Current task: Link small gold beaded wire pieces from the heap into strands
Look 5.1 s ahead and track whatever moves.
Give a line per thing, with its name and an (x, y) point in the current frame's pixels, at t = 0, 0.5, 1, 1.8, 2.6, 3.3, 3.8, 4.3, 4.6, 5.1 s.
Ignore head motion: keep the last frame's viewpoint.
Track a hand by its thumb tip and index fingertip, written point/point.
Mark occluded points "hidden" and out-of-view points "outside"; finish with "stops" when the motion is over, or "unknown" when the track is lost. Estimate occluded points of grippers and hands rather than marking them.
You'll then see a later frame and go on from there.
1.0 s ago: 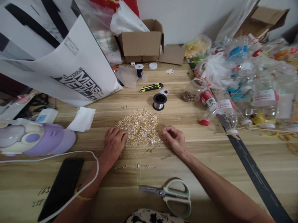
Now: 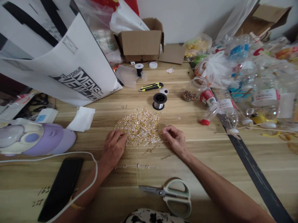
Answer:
gold beaded wire strand: (163, 130) (163, 130) (164, 131) (162, 132) (157, 141) stops
small gold beaded wire piece: hidden hidden hidden (145, 137) (154, 140) stops
left hand: (126, 138)/(130, 137) (128, 131)/(129, 133) (129, 130)/(129, 133) (144, 137)/(144, 139) (153, 141)/(152, 142) (154, 143)/(154, 143) stops
right hand: (163, 132)/(163, 134) (163, 132)/(164, 134) (164, 132)/(163, 134) (163, 135)/(162, 137) (159, 144)/(158, 145) (157, 146)/(158, 147) (158, 145)/(158, 147) (157, 146)/(159, 147) (158, 145)/(158, 147) (157, 144)/(157, 145)

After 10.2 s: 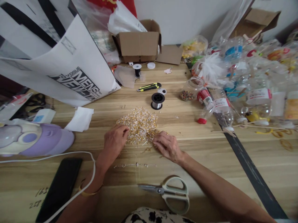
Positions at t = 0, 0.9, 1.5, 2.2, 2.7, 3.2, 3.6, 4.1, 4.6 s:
small gold beaded wire piece: hidden hidden hidden (134, 130) (150, 140) stops
left hand: (128, 130)/(129, 132) (128, 129)/(129, 131) (128, 129)/(128, 132) (133, 131)/(133, 133) (150, 141)/(150, 143) (150, 142)/(151, 144) (151, 140)/(152, 141) stops

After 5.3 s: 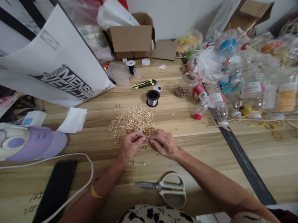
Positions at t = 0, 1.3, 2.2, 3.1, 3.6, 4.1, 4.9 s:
gold beaded wire strand: (149, 139) (150, 139) (150, 139) (153, 134) (157, 130) (149, 139) (153, 136)
left hand: (147, 138)/(146, 139) (148, 140)/(148, 139) (149, 142)/(149, 139) (150, 142)/(150, 145) (149, 140)/(151, 143) stops
right hand: (152, 142)/(149, 141) (152, 142)/(151, 143) (151, 141)/(150, 142) (156, 135)/(152, 133) (160, 130)/(156, 133) (151, 143)/(149, 140) (153, 136)/(153, 137)

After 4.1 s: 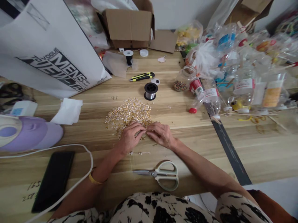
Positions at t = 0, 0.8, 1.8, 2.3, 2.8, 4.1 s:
gold beaded wire strand: (147, 131) (150, 127) (162, 122) (162, 122) (163, 122) (158, 124)
right hand: (148, 134)/(146, 131) (150, 127)/(150, 129) (163, 122)/(163, 124) (162, 122)/(163, 124) (163, 123)/(164, 125) (160, 125)/(159, 126)

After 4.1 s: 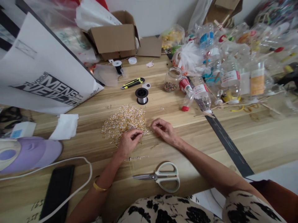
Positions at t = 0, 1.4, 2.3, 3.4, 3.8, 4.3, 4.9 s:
gold beaded wire strand: (151, 127) (147, 128) (142, 135) (146, 127) (146, 130) (144, 133) (141, 133)
right hand: (153, 128)/(153, 129) (149, 130)/(149, 130) (143, 137)/(143, 139) (147, 128)/(148, 129) (147, 130)/(147, 131) (143, 132)/(145, 133) (140, 132)/(142, 132)

